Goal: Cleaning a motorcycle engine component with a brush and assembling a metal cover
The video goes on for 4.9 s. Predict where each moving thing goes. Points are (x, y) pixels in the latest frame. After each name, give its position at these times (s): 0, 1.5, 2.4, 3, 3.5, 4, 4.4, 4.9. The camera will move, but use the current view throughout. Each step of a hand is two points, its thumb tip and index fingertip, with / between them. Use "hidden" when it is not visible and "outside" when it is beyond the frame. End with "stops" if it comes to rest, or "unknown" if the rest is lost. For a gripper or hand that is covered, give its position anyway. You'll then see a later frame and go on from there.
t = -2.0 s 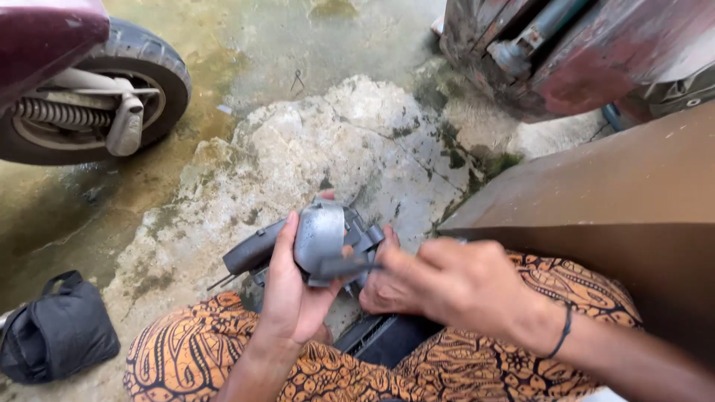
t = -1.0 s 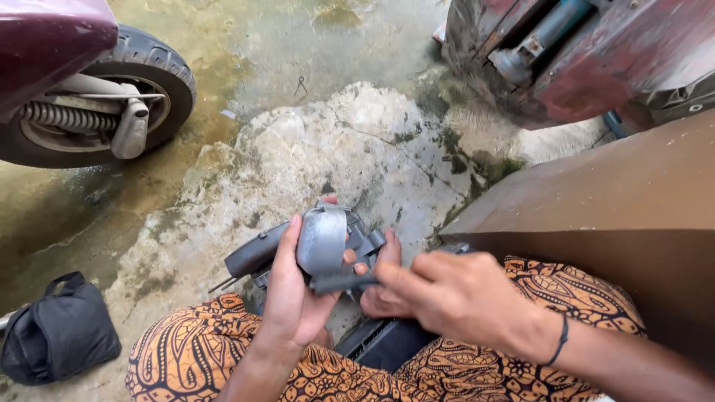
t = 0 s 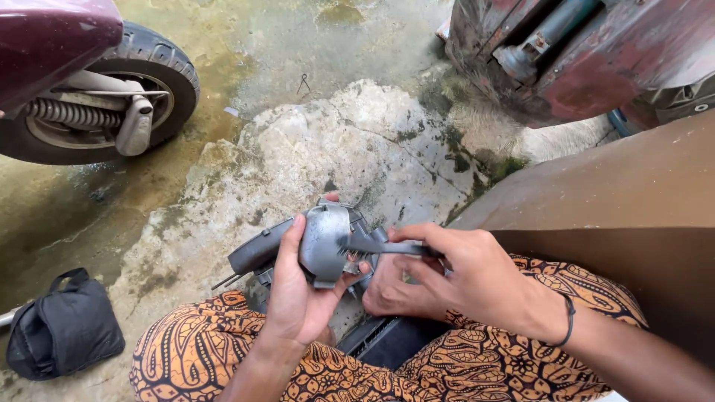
dark gray wire brush: (402, 248) (384, 263) (395, 255) (382, 281) (384, 279) (385, 269) (384, 285) (383, 281)
left hand: (302, 218)/(333, 200) (310, 222)/(342, 203) (308, 220)/(338, 204) (306, 220)/(340, 204) (304, 222)/(340, 207) (303, 224)/(337, 215) (307, 220)/(340, 202) (307, 220)/(339, 204)
right hand: (405, 267)/(396, 237) (393, 290)/(395, 255) (409, 260)/(406, 250) (392, 293)/(399, 276) (387, 295)/(397, 261) (400, 284)/(400, 257) (398, 292)/(404, 281) (395, 297)/(402, 275)

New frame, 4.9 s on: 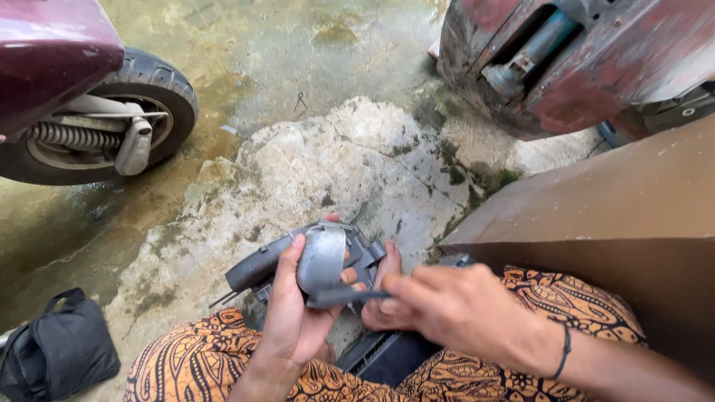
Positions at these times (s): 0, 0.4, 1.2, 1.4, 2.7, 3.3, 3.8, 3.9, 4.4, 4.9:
dark gray wire brush: (375, 295) (376, 295) (374, 304) (373, 303) (382, 280) (381, 289) (384, 284) (376, 296) (375, 304) (376, 302)
left hand: (300, 236)/(332, 219) (301, 239)/(335, 229) (300, 239)/(335, 225) (298, 239)/(335, 221) (303, 240)/(333, 224) (300, 239)/(333, 225) (300, 239)/(335, 226) (301, 240)/(336, 229) (299, 241)/(338, 235) (301, 240)/(336, 222)
right hand: (388, 310)/(395, 288) (394, 306)/(391, 290) (383, 315)/(394, 287) (377, 322)/(391, 301) (390, 306)/(388, 266) (390, 303)/(392, 279) (394, 299)/(393, 270) (389, 306)/(386, 265) (381, 310)/(391, 292) (382, 309)/(390, 292)

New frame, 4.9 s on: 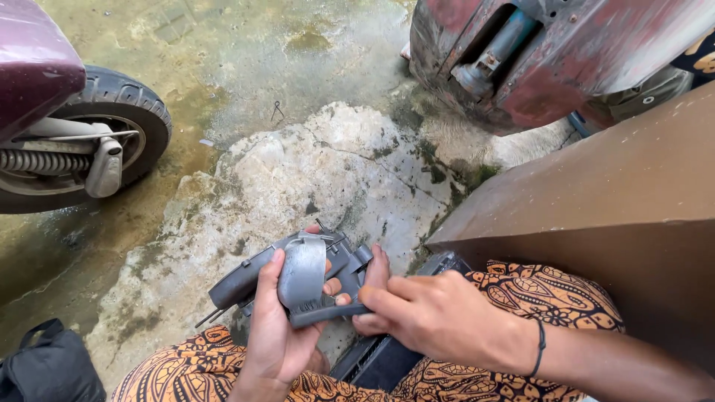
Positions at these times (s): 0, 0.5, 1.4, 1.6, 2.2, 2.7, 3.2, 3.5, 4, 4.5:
domed silver metal cover: (302, 274) (302, 274) (309, 273) (310, 272) (321, 275) (347, 287) (349, 285) stops
dark gray wire brush: (356, 309) (357, 305) (361, 307) (364, 297) (382, 270) (399, 287) (392, 297) (395, 280) (386, 299) (386, 300)
left hand: (279, 252)/(315, 232) (278, 252)/(313, 233) (286, 249)/(319, 231) (287, 249)/(320, 235) (296, 248)/(327, 227) (328, 257)/(356, 236) (330, 258)/(359, 236) (335, 260)/(361, 240) stops
right hand: (362, 316)/(370, 298) (364, 317)/(373, 297) (369, 322)/(381, 302) (374, 313)/(383, 291) (389, 277)/(394, 259) (377, 304)/(416, 284) (369, 321)/(404, 292) (374, 300)/(405, 276) (371, 316)/(389, 294) (362, 332)/(394, 294)

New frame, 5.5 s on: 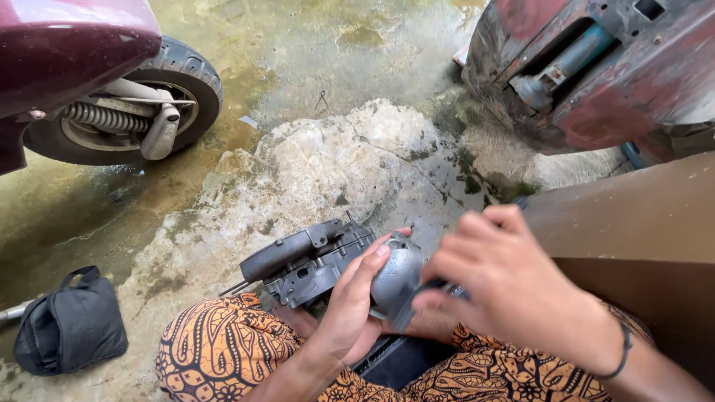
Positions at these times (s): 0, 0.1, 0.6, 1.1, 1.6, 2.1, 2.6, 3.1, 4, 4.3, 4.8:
domed silver metal cover: (397, 275) (394, 274) (393, 274) (396, 264) (401, 268) (404, 268) (406, 274) (406, 273) (408, 272) stops
dark gray wire brush: (436, 284) (437, 274) (426, 279) (434, 269) (440, 268) (457, 241) (448, 271) (447, 287) (455, 271) stops
left hand: (385, 247)/(409, 231) (386, 247)/(409, 232) (382, 246)/(402, 227) (380, 232)/(407, 216) (388, 238)/(411, 219) (395, 238)/(418, 219) (400, 244)/(424, 225) (401, 245)/(425, 227) (402, 245)/(426, 228) (401, 244)/(423, 224) (404, 246)/(427, 228)
right hand: (411, 312)/(432, 281) (416, 302)/(438, 270) (405, 308)/(424, 277) (412, 299)/(428, 269) (417, 289)/(436, 267) (442, 240)/(455, 246) (425, 254)/(424, 248) (422, 265)/(421, 272) (419, 274)/(418, 273) (436, 251)/(429, 256) (415, 282)/(420, 278)

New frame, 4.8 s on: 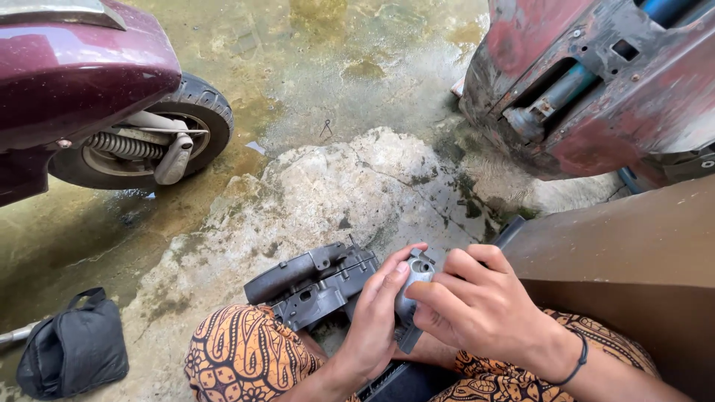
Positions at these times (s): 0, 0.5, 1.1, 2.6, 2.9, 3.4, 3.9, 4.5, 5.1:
dark gray wire brush: (456, 290) (460, 284) (459, 284) (454, 283) (453, 278) (448, 292) (456, 295) (451, 299) (480, 266)
left hand: (406, 264)/(428, 248) (406, 268)/(427, 247) (405, 266)/(428, 249) (381, 257)/(424, 246) (369, 261)/(420, 248) (368, 262)/(418, 247) (412, 274)/(427, 253) (412, 273)/(423, 249) (404, 269)/(420, 247)
right hand: (416, 297)/(421, 294) (435, 273)/(427, 277) (427, 283)/(421, 286) (414, 295)/(414, 291) (423, 281)/(420, 281) (403, 319)/(407, 300) (414, 321)/(420, 305) (422, 312)/(419, 300) (455, 250)/(453, 253)

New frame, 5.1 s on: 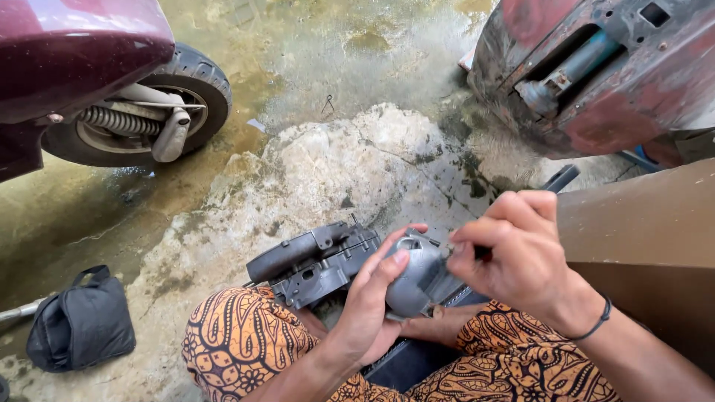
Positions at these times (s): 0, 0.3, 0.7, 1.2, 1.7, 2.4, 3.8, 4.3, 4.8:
domed silver metal cover: (414, 274) (413, 273) (413, 275) (416, 275) (412, 275) (414, 275) (353, 330) (374, 344) (327, 386)
dark gray wire brush: (486, 250) (485, 252) (464, 278) (466, 280) (461, 277) (482, 249) (403, 329) (425, 350) (372, 392)
left hand: (406, 252)/(423, 229) (406, 252)/(423, 227) (407, 253)/(428, 229) (410, 252)/(433, 232) (408, 251)/(428, 230) (405, 250)/(426, 230) (335, 318)/(355, 272) (359, 333)/(377, 287) (303, 388)/(323, 323)
right hand: (460, 233)/(458, 235) (462, 232)/(461, 238) (429, 306)/(431, 294) (425, 311)/(430, 296) (426, 310)/(423, 295) (462, 232)/(454, 237) (370, 367)/(371, 357) (392, 381)/(395, 373) outside

